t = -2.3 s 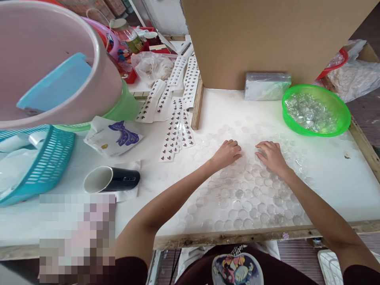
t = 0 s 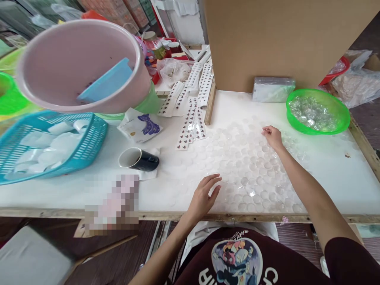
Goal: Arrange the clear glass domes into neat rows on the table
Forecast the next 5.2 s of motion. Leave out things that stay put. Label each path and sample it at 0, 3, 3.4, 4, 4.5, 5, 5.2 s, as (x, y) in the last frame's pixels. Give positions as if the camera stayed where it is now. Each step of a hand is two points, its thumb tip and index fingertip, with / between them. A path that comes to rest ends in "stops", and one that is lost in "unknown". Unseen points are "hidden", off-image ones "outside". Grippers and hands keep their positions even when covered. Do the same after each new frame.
right hand: (264, 132)/(262, 131) (233, 180)/(230, 179) (222, 196)/(216, 194) (229, 191)/(223, 193) (238, 204)/(233, 205) (237, 206)/(233, 205) (241, 202)/(237, 201)

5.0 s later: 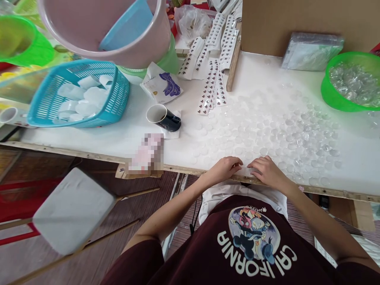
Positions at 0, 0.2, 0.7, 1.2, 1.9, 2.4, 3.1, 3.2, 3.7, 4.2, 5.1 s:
clear glass dome: (251, 169) (255, 167) (255, 167) (259, 164) (255, 164) (253, 164) (261, 160) (261, 159) (258, 161) (259, 163) (252, 168)
left hand: (238, 166)/(242, 166) (240, 166)/(243, 164) (241, 168)/(244, 169) (238, 166)/(242, 165) (240, 171)/(241, 167) (242, 171)/(245, 168) (245, 168)/(247, 164) (244, 167)/(246, 164) (251, 161)/(253, 159) (245, 156)/(246, 158) (245, 162)/(247, 162)
right hand: (251, 170)/(247, 170) (256, 167)/(251, 167) (255, 169)/(251, 168) (255, 165)/(254, 168) (254, 164)/(250, 164) (251, 163)/(249, 163) (260, 161)/(257, 157) (259, 161)/(257, 157) (257, 162)/(255, 160) (257, 164)/(255, 163) (253, 169)/(251, 168)

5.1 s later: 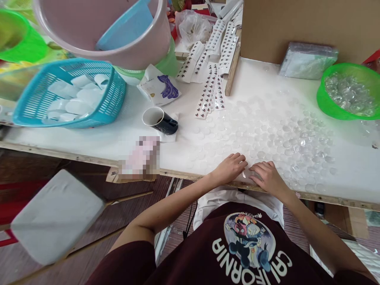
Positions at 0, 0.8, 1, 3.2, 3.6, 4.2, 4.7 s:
left hand: (243, 167)/(244, 167) (248, 177)/(246, 178) (253, 213)/(252, 213) (244, 183)/(245, 177) (241, 196)/(245, 194) (254, 173)/(258, 171) (253, 168)/(259, 166)
right hand: (251, 175)/(249, 173) (255, 170)/(252, 167) (260, 170)/(257, 168) (262, 161)/(260, 159) (269, 165)/(267, 164) (266, 174)/(264, 173) (263, 172)/(262, 171)

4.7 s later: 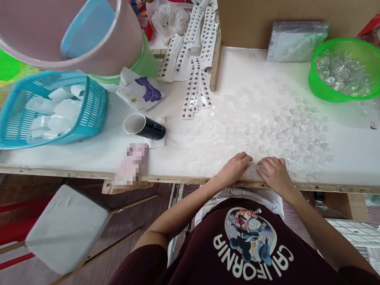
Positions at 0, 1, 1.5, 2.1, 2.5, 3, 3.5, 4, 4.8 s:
clear glass dome: (260, 167) (261, 166) (260, 166) (262, 167) (269, 161) (270, 158) hidden hidden hidden
left hand: (247, 165)/(253, 162) (246, 172)/(250, 170) (249, 172)/(251, 170) (245, 174)/(247, 170) (250, 170)/(247, 172) (248, 166)/(247, 169) (242, 164)/(244, 162) (241, 160)/(243, 158) (243, 146)/(244, 144)
right hand: (258, 168)/(257, 166) (259, 168)/(258, 164) (258, 167)/(259, 163) (261, 168)/(260, 163) (267, 162)/(267, 158) (270, 159)/(267, 156) (261, 166)/(258, 166) (247, 145)/(245, 140) (252, 140)/(249, 138)

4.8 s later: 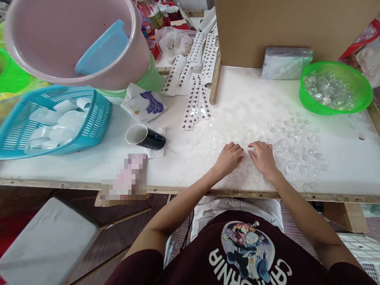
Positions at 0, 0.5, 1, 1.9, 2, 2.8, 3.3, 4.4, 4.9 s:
clear glass dome: hidden hidden (251, 143) (252, 135) (252, 135) hidden hidden hidden hidden
left hand: (241, 156)/(242, 154) (237, 150)/(240, 151) (236, 148)/(240, 148) (242, 150)/(245, 146) (242, 148)/(245, 145) (241, 138)/(247, 133) (241, 135)/(246, 134) (241, 146)/(245, 144) (232, 151)/(236, 150)
right hand: (250, 150)/(247, 148) (247, 144)/(242, 142) (250, 144)/(247, 141) (251, 134)/(248, 132) (252, 136)/(249, 134) (250, 136)/(245, 134) (251, 142)/(248, 145) (252, 132)/(248, 129) (241, 148)/(240, 148)

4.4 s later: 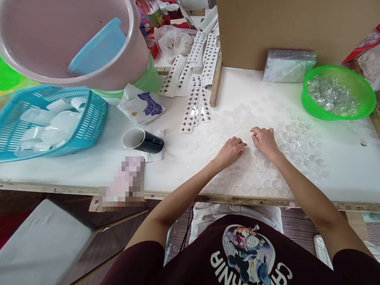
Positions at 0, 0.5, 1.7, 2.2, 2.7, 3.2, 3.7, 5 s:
left hand: (242, 150)/(246, 148) (232, 155)/(237, 154) (238, 147)/(243, 139) (254, 140)/(262, 137) (252, 140)/(258, 137) (247, 144)/(253, 144) (249, 144)/(252, 143) (259, 138)/(257, 140)
right hand: (253, 136)/(249, 133) (242, 153)/(241, 152) (264, 143)/(262, 140) (269, 139)/(266, 136) (267, 142)/(264, 139) (262, 140)/(258, 137) (259, 142)/(256, 137) (267, 139)/(263, 141)

